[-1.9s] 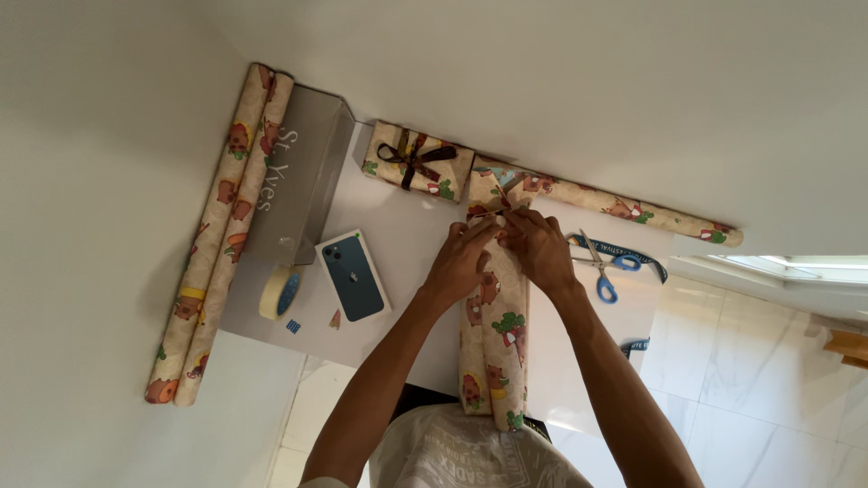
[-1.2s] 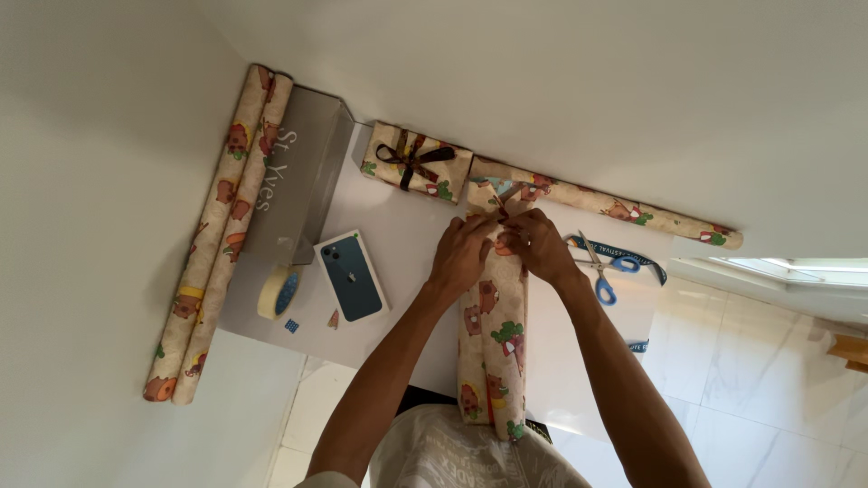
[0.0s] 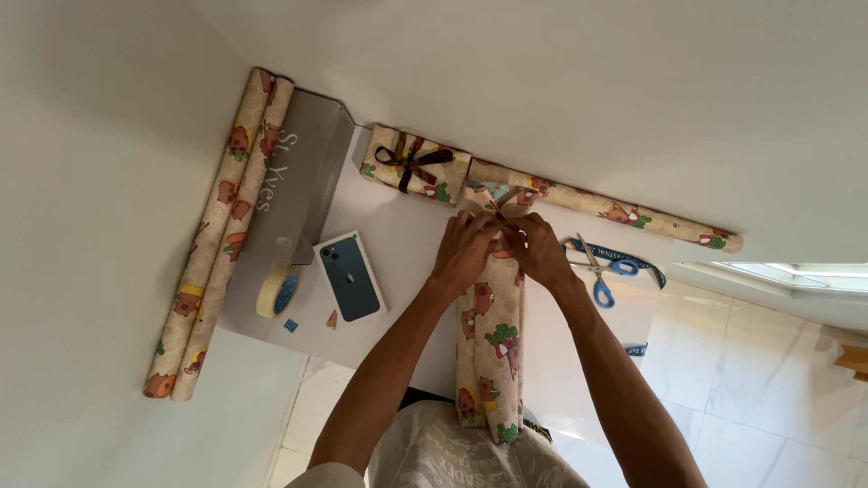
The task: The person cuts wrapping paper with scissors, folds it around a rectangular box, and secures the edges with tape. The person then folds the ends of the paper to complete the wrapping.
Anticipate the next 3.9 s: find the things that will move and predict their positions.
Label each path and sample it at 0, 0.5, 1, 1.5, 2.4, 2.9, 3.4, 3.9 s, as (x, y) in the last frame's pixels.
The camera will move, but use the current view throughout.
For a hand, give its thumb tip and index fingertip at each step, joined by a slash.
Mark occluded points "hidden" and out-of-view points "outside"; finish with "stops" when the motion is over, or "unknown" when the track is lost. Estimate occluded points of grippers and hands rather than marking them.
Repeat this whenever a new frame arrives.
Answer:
left hand: (497, 244)/(500, 228) (479, 243)/(495, 229) (478, 245)/(493, 233) (487, 235)/(489, 226) (490, 242)/(498, 223) stops

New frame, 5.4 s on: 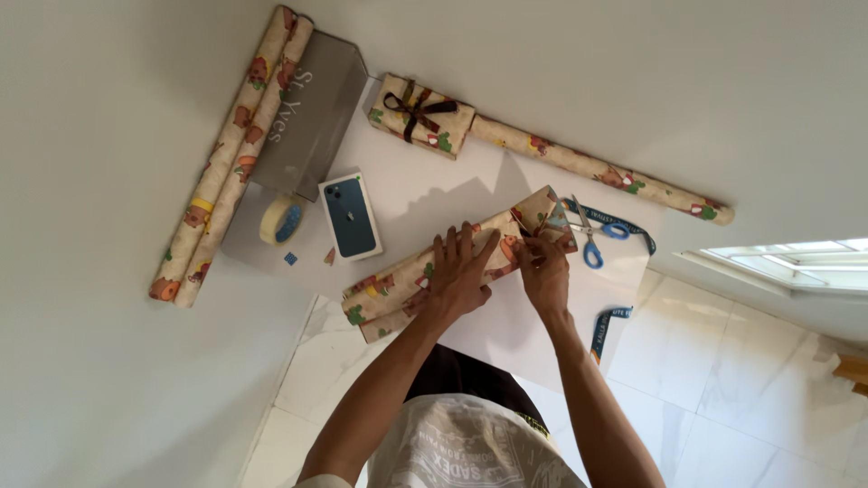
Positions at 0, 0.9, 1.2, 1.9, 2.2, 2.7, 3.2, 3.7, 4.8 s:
long box partly wrapped in patterned paper: (454, 267) (445, 277) stops
left hand: (485, 292)/(493, 231) (494, 290)/(516, 255) (493, 289)/(512, 252) (491, 291)/(506, 250) (493, 290)/(506, 249) (493, 287)/(505, 247) (496, 291)/(507, 250) (493, 293)/(506, 247) (462, 304)/(457, 265)
right hand: (517, 245)/(524, 241) (510, 263)/(509, 256) (518, 263)/(513, 257) (512, 263)/(508, 255) (514, 262)/(512, 254) (519, 279)/(505, 259) (501, 279)/(506, 262) (501, 271)/(504, 264) (504, 267)/(510, 261)

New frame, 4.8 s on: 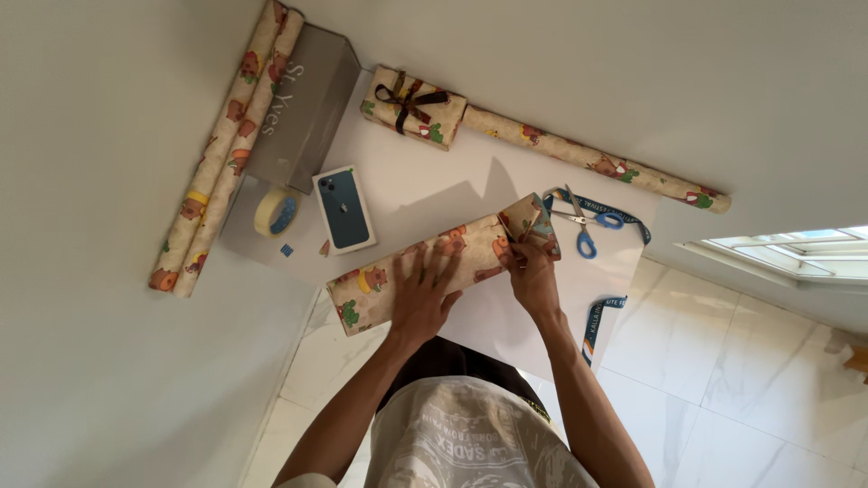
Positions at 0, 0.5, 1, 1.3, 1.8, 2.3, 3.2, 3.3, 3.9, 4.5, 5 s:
left hand: (461, 291)/(455, 252) (447, 284)/(458, 250) (504, 270)/(507, 238) (504, 269)/(507, 236) (497, 273)/(499, 241) (498, 277)/(497, 255) (495, 280)/(496, 255) (495, 279)/(497, 253) (498, 279)/(498, 260) (499, 279)/(497, 255) (497, 276)/(497, 249)

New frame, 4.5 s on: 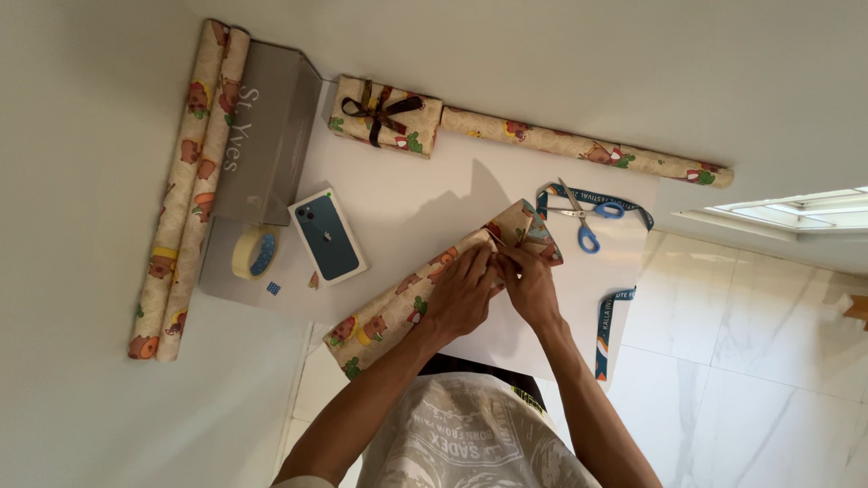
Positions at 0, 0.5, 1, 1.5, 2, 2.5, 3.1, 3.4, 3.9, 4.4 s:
right hand: (502, 259)/(501, 248) (502, 257)/(500, 245) (498, 263)/(500, 256) (503, 264)/(496, 240) (501, 264)/(498, 245) (502, 265)/(501, 257) (502, 265)/(500, 246) (505, 269)/(509, 267) (507, 278)/(507, 272) (508, 274)/(505, 262)

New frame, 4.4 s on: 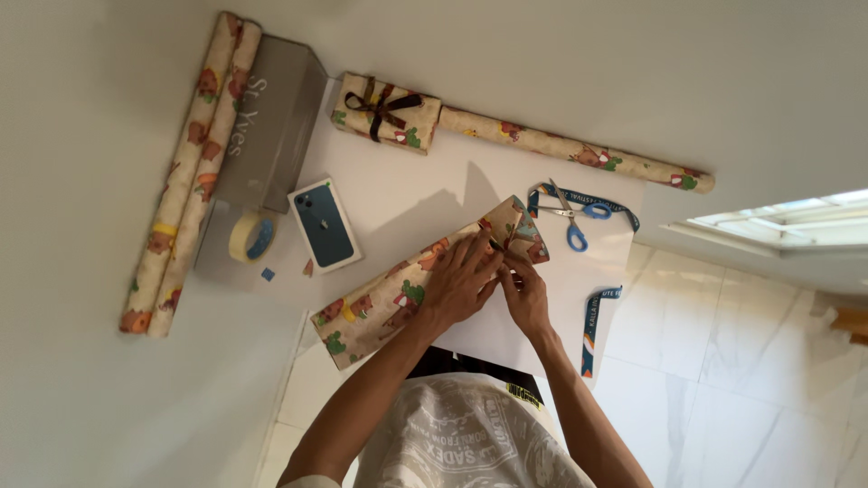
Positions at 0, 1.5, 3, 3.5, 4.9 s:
long box partly wrapped in patterned paper: (429, 283) (418, 282) (410, 286) (400, 280) (402, 293)
left hand: (494, 282)/(497, 254) (471, 276)/(462, 233) (444, 276)/(439, 241) (445, 273)/(435, 235) (312, 201)/(304, 207)
right hand: (501, 266)/(498, 255) (472, 244)/(466, 224) (454, 240)/(448, 225) (454, 246)/(438, 225) (439, 243)/(443, 229)

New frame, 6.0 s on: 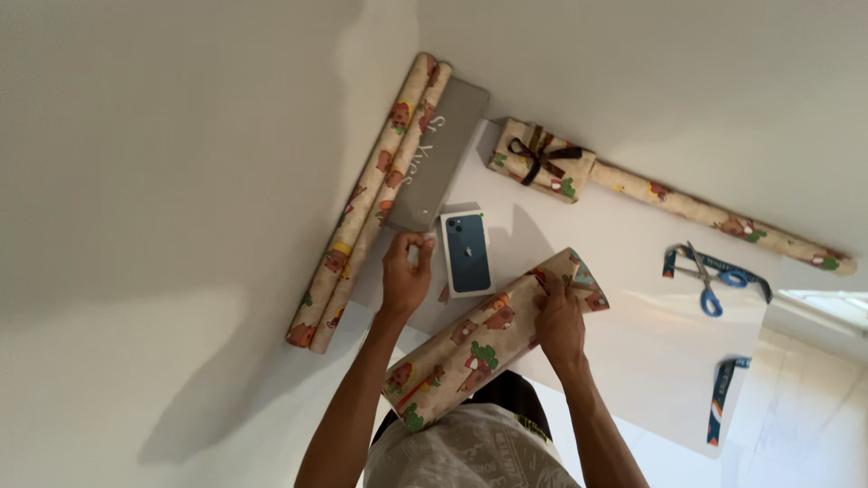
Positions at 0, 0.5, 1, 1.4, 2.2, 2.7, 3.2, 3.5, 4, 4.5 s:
long box partly wrapped in patterned paper: (492, 340) (504, 347) (510, 335) (499, 340) (499, 340) (499, 340) (499, 340) (496, 342) stops
roll of masking tape with blue core: hidden (515, 349) (524, 361) (526, 360) (524, 361) (530, 359) (543, 348) stops
left hand: (433, 242)/(424, 246) (560, 312)/(541, 314) (566, 326)/(544, 321) (565, 322)/(546, 326) (563, 331)/(550, 333) (564, 326)/(539, 308) (557, 337)/(552, 314) (538, 335)/(541, 317) (530, 339)/(528, 312) (538, 343)/(534, 313)
right hand: (544, 301)/(548, 275) (548, 313)/(557, 307) (567, 309)/(566, 307) (589, 320)/(579, 310) (558, 320)/(552, 325) (567, 317)/(566, 308) (576, 311)/(573, 305) (571, 311)/(570, 306) (569, 312)/(566, 308) (566, 318)/(564, 312)

